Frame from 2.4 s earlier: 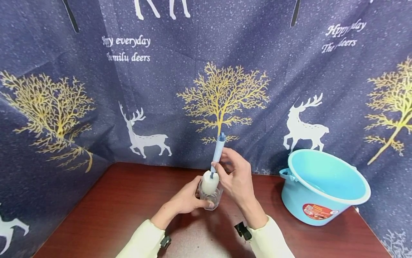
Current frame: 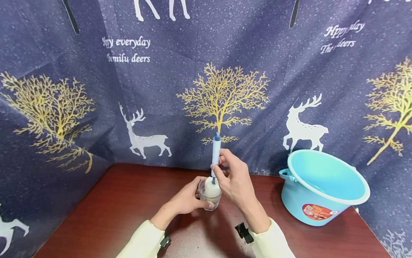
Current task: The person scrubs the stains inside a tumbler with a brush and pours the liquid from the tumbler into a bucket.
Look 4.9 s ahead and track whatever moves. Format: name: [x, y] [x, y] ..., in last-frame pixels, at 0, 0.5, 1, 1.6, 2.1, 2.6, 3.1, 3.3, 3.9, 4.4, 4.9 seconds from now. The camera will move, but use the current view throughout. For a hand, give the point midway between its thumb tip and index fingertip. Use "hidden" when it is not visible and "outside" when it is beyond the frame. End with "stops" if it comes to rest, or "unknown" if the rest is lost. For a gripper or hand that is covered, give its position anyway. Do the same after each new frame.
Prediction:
right hand: [211, 161] [212, 161] [212, 163] [213, 161] [214, 159] [213, 159] [214, 159] [215, 159] [217, 158] stops

